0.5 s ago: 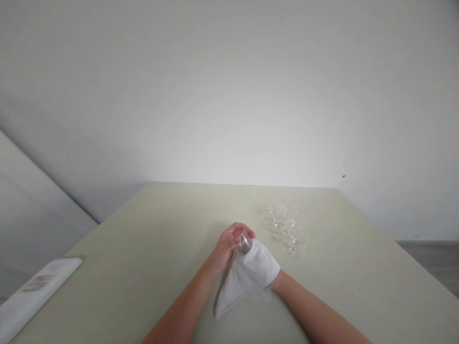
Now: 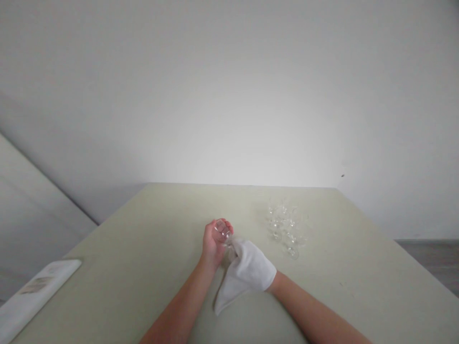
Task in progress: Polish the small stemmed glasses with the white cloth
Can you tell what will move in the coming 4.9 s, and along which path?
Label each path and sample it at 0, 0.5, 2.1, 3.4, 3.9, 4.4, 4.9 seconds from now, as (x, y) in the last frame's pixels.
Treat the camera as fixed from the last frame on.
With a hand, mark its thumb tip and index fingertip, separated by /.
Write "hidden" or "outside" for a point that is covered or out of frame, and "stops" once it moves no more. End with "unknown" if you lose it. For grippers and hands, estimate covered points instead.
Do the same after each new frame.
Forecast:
white cloth: (247, 270) (242, 276) (249, 265) (258, 265) (253, 273) (248, 292) (246, 295)
small stemmed glass: (223, 233) (229, 238) (223, 233) (249, 232) (256, 236) (264, 239) (277, 244)
left hand: (217, 221)/(223, 222) (226, 220)/(232, 226) (208, 217)/(219, 222) (254, 247)/(256, 241) unknown
right hand: (227, 259)/(226, 253) (239, 277)/(236, 273) (242, 256)/(241, 247) (253, 247)/(257, 229) (248, 262)/(246, 243) (245, 280)/(233, 263) (240, 282)/(227, 272)

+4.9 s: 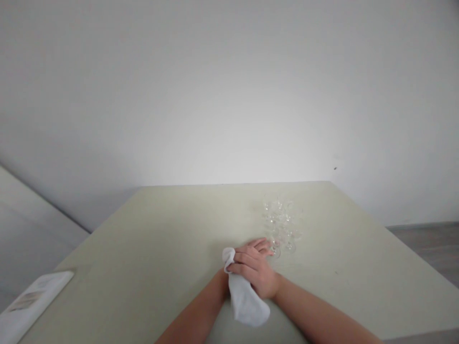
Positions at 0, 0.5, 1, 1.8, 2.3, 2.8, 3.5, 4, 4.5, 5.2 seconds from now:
white cloth: (245, 294) (246, 293) (241, 281) (241, 281) (241, 281) (244, 282) (238, 284) stops
left hand: (250, 254)/(235, 244) (249, 254)/(237, 240) (260, 243)/(260, 234) unknown
right hand: (239, 282)/(225, 272) (238, 282)/(225, 271) (234, 270)/(227, 257) (235, 270)/(227, 257) (234, 271)/(227, 257) (237, 271)/(230, 259) (237, 269)/(232, 267) (236, 271)/(231, 269) stops

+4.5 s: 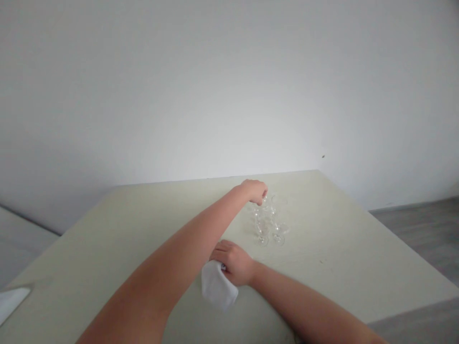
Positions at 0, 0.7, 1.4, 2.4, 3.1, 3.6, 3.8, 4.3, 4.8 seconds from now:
bunch of small stemmed glasses: (260, 205) (258, 205) (217, 204) (179, 215) (178, 217) (181, 215) (179, 217) stops
left hand: (259, 204)/(264, 198) (255, 209)/(261, 199) (216, 202)/(218, 198) (176, 216)/(178, 212) (173, 227)/(181, 209) (179, 218)/(181, 209) (177, 224)/(182, 210) (175, 222)/(183, 208) (171, 220)/(182, 207)

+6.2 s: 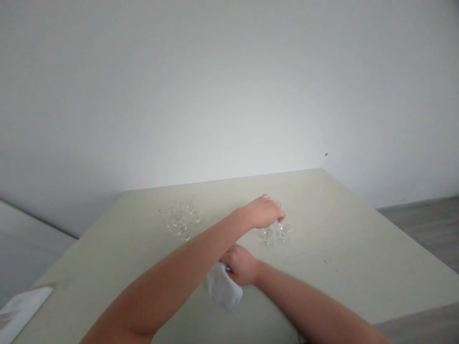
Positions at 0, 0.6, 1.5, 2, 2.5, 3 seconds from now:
white cloth: hidden (221, 306) (227, 314) stops
small stemmed glass: (266, 233) (219, 242) (207, 250) (178, 258) (150, 265) (143, 270)
bunch of small stemmed glasses: (281, 227) (236, 237) (224, 244) (196, 252) (168, 259) (161, 262)
left hand: (272, 219)/(279, 224) (229, 231)/(232, 236) (217, 239)/(216, 244) unknown

